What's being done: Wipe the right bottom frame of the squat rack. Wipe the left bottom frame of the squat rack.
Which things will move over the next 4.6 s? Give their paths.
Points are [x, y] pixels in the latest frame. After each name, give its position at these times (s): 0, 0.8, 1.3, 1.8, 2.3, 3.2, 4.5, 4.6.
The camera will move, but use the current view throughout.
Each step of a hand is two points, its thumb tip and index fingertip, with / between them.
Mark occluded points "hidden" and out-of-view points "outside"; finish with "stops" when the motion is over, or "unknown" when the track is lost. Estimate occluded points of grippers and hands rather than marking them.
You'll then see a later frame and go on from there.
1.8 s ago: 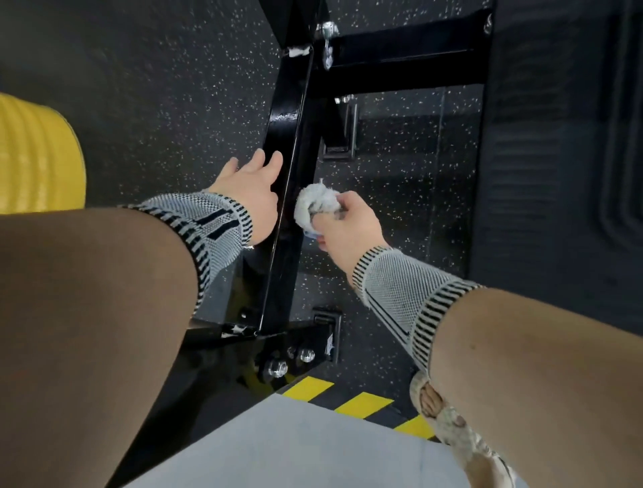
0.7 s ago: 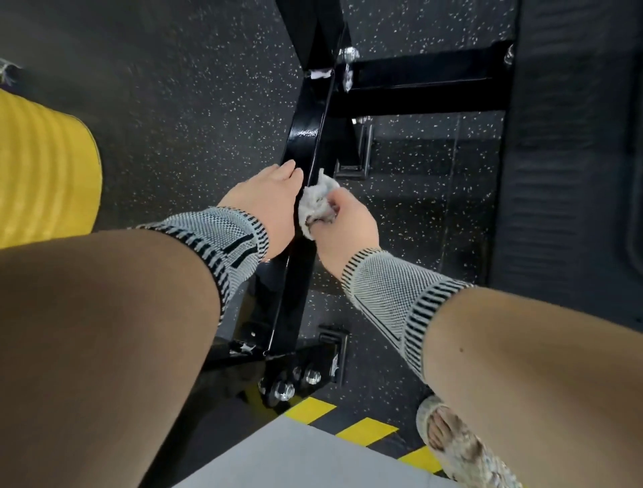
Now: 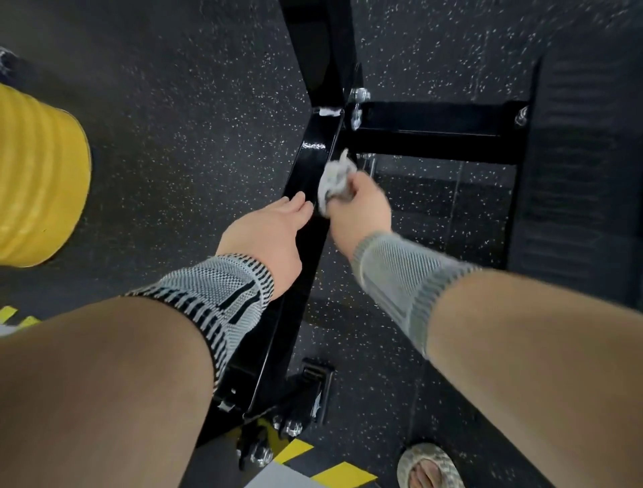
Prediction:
white and blue cleaning cloth: [337, 181] [347, 185] [286, 186] [241, 337] [421, 377] hidden hidden hidden
left hand: [283, 233]/[313, 183] [288, 235]/[314, 187] [333, 318]/[309, 255] [332, 429]/[311, 364] outside/[440, 392] unknown
right hand: [338, 200]/[334, 180] [347, 181]/[346, 179] [289, 192]/[293, 188] [278, 343]/[248, 349] [483, 384]/[434, 368] unknown

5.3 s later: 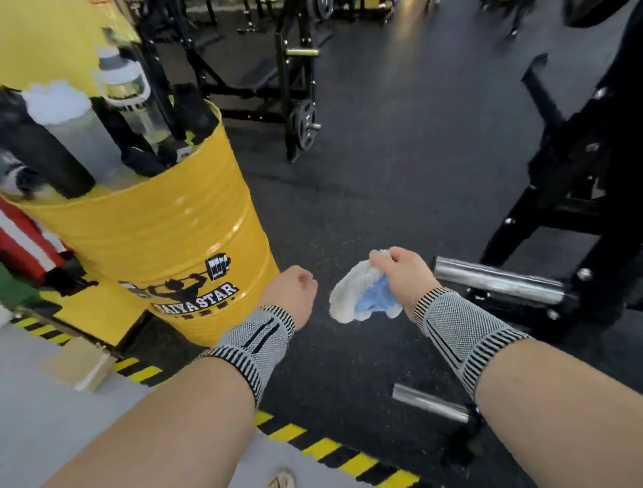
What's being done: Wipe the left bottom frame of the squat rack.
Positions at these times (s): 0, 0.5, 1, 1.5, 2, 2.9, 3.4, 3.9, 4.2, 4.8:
white and blue cleaning cloth: [366, 292] [373, 243] [419, 200] [454, 189] [469, 227] [489, 321] [489, 348] [490, 362] [477, 352] [478, 366]
left hand: [309, 278]/[307, 281] [375, 217]/[366, 240] [422, 193]/[429, 187] [474, 178]/[469, 186] [486, 226]/[485, 231] [478, 300]/[493, 311] [483, 324]/[495, 334] [478, 327]/[489, 338] [480, 329]/[491, 337] [472, 314]/[483, 324]
right hand: [371, 253]/[384, 269] [377, 223]/[382, 228] [429, 197]/[438, 185] [464, 192]/[460, 192] [468, 227]/[469, 227] [480, 316]/[484, 321] [481, 338]/[494, 351] [482, 363]/[492, 367] [473, 352]/[476, 353] [474, 364]/[478, 369]

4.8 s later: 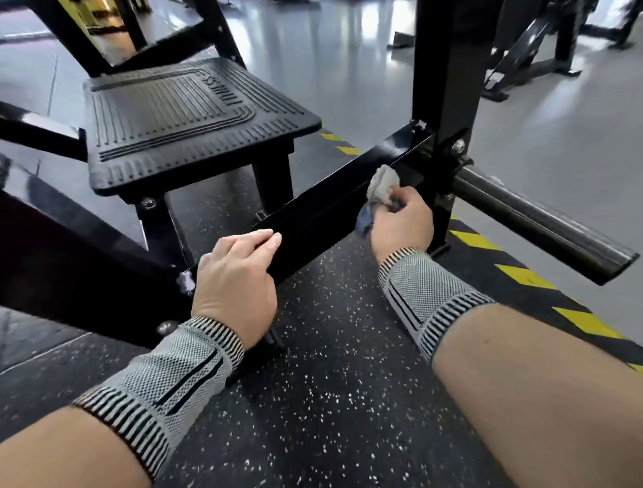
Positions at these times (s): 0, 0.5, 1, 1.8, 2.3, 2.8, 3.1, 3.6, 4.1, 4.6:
white and blue cleaning cloth: [378, 197] [350, 223] [319, 236] [384, 191] [305, 250] [280, 223] [301, 211] [339, 327] outside hidden
left hand: [259, 272]/[271, 239] [214, 307]/[236, 257] [231, 284]/[251, 239] [272, 289]/[282, 234] [231, 316]/[251, 270] [212, 314]/[241, 273] [216, 317]/[241, 283] [295, 336]/[305, 321] outside unknown
right hand: [381, 202]/[383, 194] [346, 229]/[351, 222] [321, 241]/[322, 232] [392, 196]/[393, 189] [308, 250]/[310, 239] [282, 242]/[279, 226] [312, 220]/[310, 211] [346, 314]/[341, 317] outside unknown

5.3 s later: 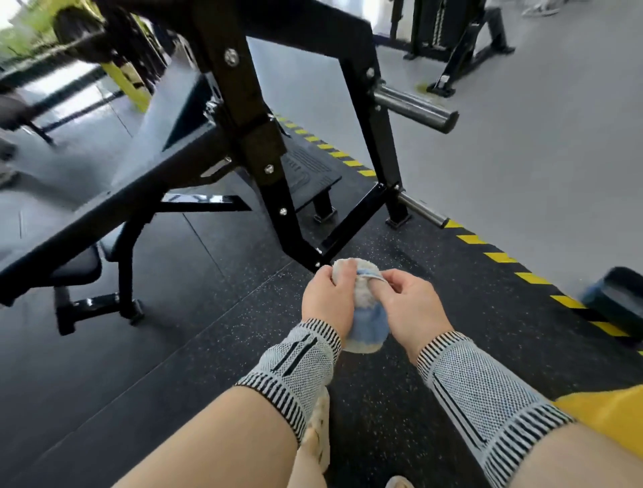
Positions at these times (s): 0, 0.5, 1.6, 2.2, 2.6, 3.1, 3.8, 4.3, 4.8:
white and blue cleaning cloth: [363, 307] [187, 289] outside outside [53, 144] [141, 172] [248, 160] [225, 138] [217, 132]
left hand: [346, 256]/[350, 282] [163, 228]/[157, 271] outside outside [56, 133]/[59, 135] [145, 150]/[165, 145] [201, 153]/[221, 137] [199, 145]/[219, 133] [188, 131]/[206, 126]
right hand: [369, 276]/[364, 284] [204, 251]/[201, 274] outside outside [51, 130]/[60, 131] [149, 170]/[146, 167] [240, 164]/[249, 164] [217, 145]/[224, 144] [213, 138]/[221, 135]

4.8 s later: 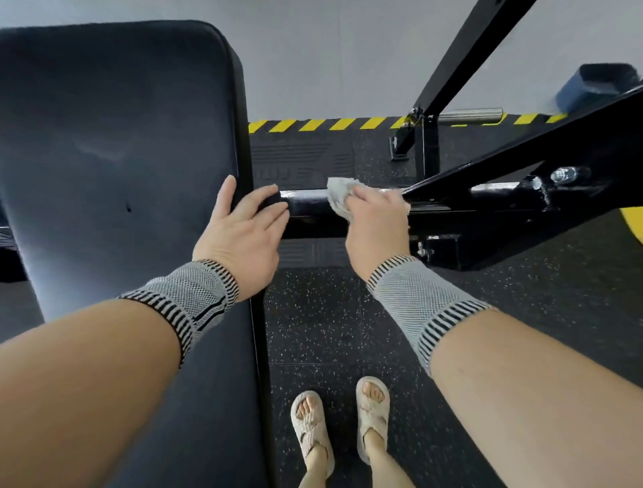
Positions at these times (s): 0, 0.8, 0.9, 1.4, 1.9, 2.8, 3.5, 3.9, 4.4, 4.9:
white and blue cleaning cloth: [344, 196] [351, 195] [342, 194] [297, 200] [295, 197] [413, 223] [440, 221] [434, 222] [397, 228] [476, 217]
left hand: [271, 244]/[275, 208] [277, 249]/[273, 219] [279, 249]/[275, 218] [276, 249]/[271, 219] [302, 226]/[285, 186] [358, 255]/[363, 223] [355, 252]/[361, 231] [349, 250]/[357, 242] [361, 249]/[362, 242] [353, 245]/[360, 222]
right hand: [363, 212]/[349, 197] [370, 220]/[356, 207] [358, 215]/[342, 205] [317, 216]/[301, 204] [301, 210]/[295, 200] [406, 243]/[396, 222] [432, 241]/[424, 218] [424, 244]/[414, 216] [401, 250]/[385, 226] [451, 234]/[459, 218]

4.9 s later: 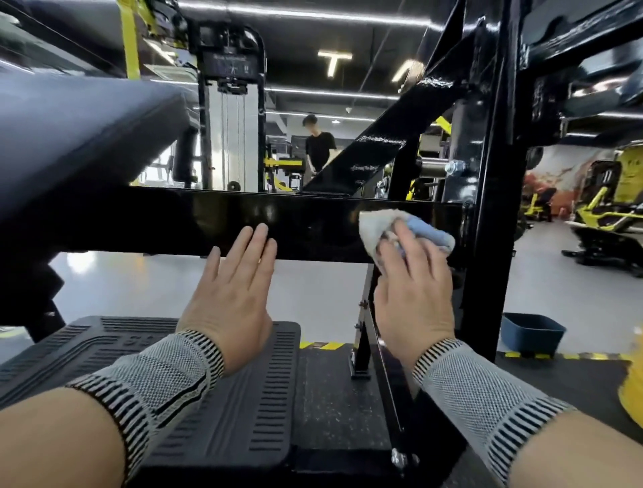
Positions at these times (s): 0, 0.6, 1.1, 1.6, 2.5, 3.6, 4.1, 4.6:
white and blue cleaning cloth: [400, 233] [298, 233] [254, 207] [217, 197] [308, 216] [361, 229] [352, 396] [326, 454]
left hand: [257, 313]/[263, 242] [252, 305]/[240, 236] [198, 326]/[179, 259] [204, 306]/[174, 241] [233, 300]/[224, 233] [275, 303]/[277, 238] [285, 455]/[299, 390] outside/[282, 439]
right hand: [386, 278]/[383, 243] [313, 271]/[292, 248] [261, 254]/[245, 218] [219, 240]/[209, 215] [301, 272]/[293, 229] [355, 273]/[350, 238] [356, 406]/[343, 381] outside/[301, 444]

